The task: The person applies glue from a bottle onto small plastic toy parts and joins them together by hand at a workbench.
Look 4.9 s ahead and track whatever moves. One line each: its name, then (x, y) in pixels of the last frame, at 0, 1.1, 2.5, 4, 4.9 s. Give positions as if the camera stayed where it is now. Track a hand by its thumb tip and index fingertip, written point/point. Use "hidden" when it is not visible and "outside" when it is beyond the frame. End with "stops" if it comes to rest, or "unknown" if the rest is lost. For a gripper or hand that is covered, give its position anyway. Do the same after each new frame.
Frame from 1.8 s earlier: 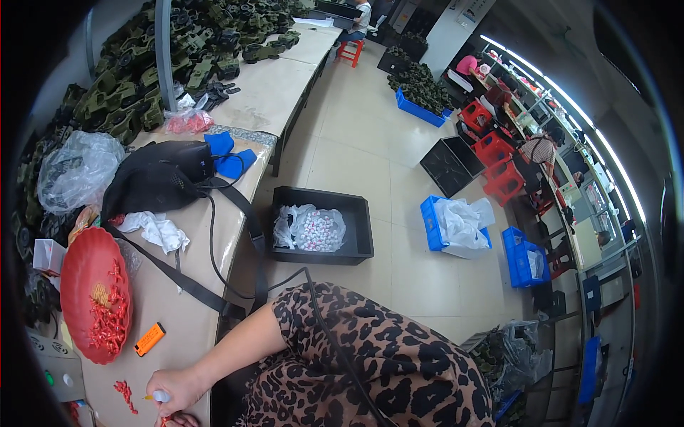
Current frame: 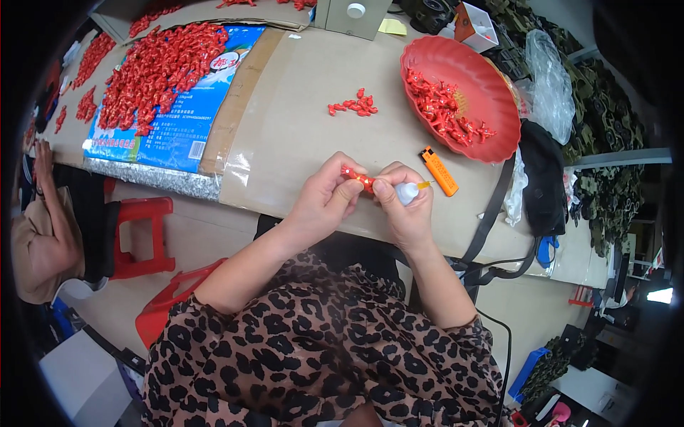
white glue bottle with yellow nozzle: (407, 192) (409, 190) (412, 193) (403, 175) (402, 174)

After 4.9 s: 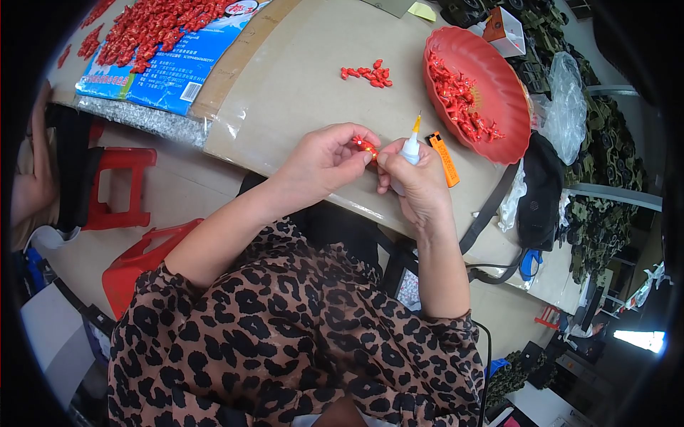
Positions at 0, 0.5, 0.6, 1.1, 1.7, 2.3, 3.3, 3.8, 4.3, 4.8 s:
white glue bottle with yellow nozzle: (409, 154) (409, 154) (410, 153) (409, 151) (414, 152) (412, 152) (426, 167) (419, 180) (418, 187) (411, 170)
red plastic toy figure: (366, 147) (366, 147) (366, 147) (366, 149) (369, 139) (367, 138) (382, 127) hidden hidden hidden
left hand: (368, 159)/(378, 149) (369, 159)/(381, 148) (370, 159)/(382, 148) (366, 161)/(377, 148) (373, 151)/(379, 148) (375, 151)/(383, 147) (377, 121)/(380, 136) (455, 98)/(446, 89) outside (316, 31)/(323, 41)
right hand: (381, 158)/(384, 157) (385, 157)/(386, 157) (385, 157)/(385, 156) (384, 158)/(386, 158) (387, 151)/(386, 151) (383, 150)/(384, 151) (405, 153)/(400, 154) (396, 167)/(394, 169) (393, 176)/(392, 177) (411, 171)/(411, 150)

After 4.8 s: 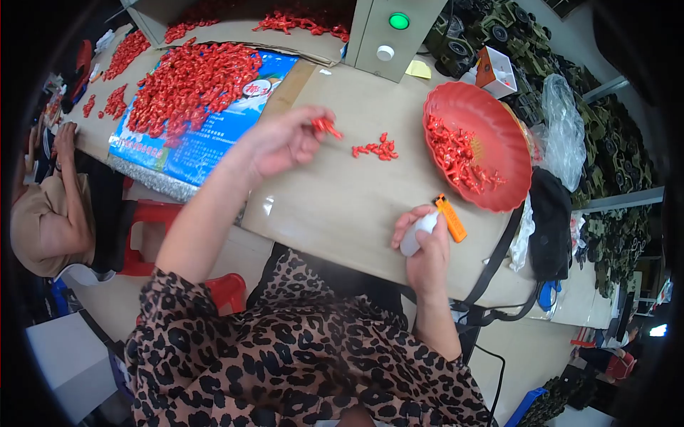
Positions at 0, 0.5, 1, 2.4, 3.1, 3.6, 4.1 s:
white glue bottle with yellow nozzle: (420, 232) (413, 226) (433, 211) (427, 233) (428, 233) (431, 232) (431, 218)
red plastic toy figure: (325, 127) (374, 223) (370, 211) (363, 210) stops
left hand: (322, 112)/(330, 121) (378, 219)/(387, 221) (364, 206)/(374, 202) (371, 220)/(372, 201) (370, 219)/(371, 200) (371, 216)/(370, 197) (358, 202)/(361, 190)
right hand: (419, 233)/(418, 213) (430, 215)/(405, 199) (443, 214)/(438, 201) (420, 231)/(432, 223) (421, 230)/(433, 222) (424, 228)/(433, 221) (456, 215)/(441, 208)

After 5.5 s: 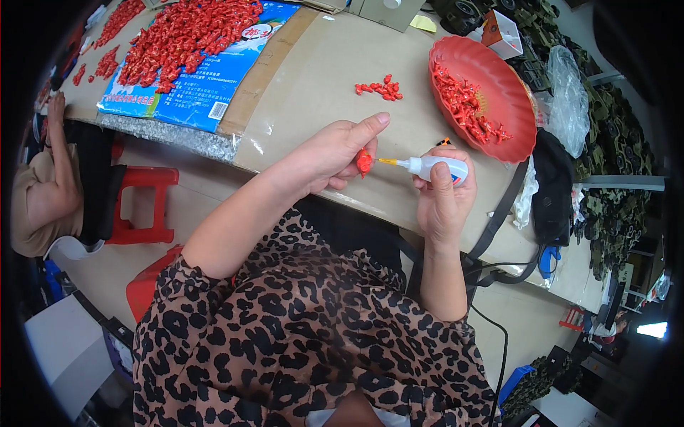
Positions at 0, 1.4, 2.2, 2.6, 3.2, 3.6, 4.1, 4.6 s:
white glue bottle with yellow nozzle: (438, 169) (437, 173) (440, 168) (441, 176) (443, 180) (442, 181) (451, 168) (425, 124)
red plastic toy figure: (363, 162) (367, 156) (371, 148) (374, 152) (375, 154) (374, 154) (370, 154) (367, 153)
left hand: (388, 113)/(363, 160) (367, 135)/(372, 153) (372, 135)/(377, 147) (368, 144)/(382, 144) (369, 147)/(380, 145) (370, 146)/(381, 144) (364, 146)/(369, 141) (350, 141)/(368, 143)
right hand: (442, 165)/(442, 157) (445, 166)/(441, 162) (456, 164)/(448, 160) (449, 170)/(445, 165) (444, 173)/(446, 168) (444, 175)/(445, 169) (458, 169)/(459, 162) (418, 124)/(426, 113)

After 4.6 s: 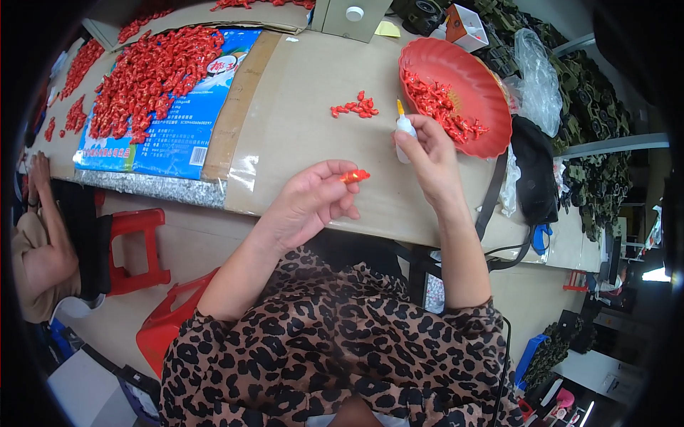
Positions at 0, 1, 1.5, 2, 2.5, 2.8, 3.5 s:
white glue bottle with yellow nozzle: (405, 136) (400, 153) (431, 203) (428, 208) (426, 207) (424, 207) (424, 194)
red plastic toy figure: (354, 176) (332, 170) (376, 187) stops
small red plastic toy part: hidden (368, 152) (397, 193) (392, 196) (390, 195) (388, 193) hidden
left hand: (336, 168)/(353, 166) (331, 170)/(340, 168) (373, 189)/(379, 182) (373, 192)/(379, 185) (373, 194)/(378, 186) (372, 194)/(378, 186) (370, 190)/(379, 179)
right hand: (399, 138)/(404, 123) (374, 154)/(373, 155) (406, 197)/(406, 197) (399, 200)/(400, 199) (398, 199)/(398, 200) (395, 197)/(395, 198) (395, 190)/(394, 190)

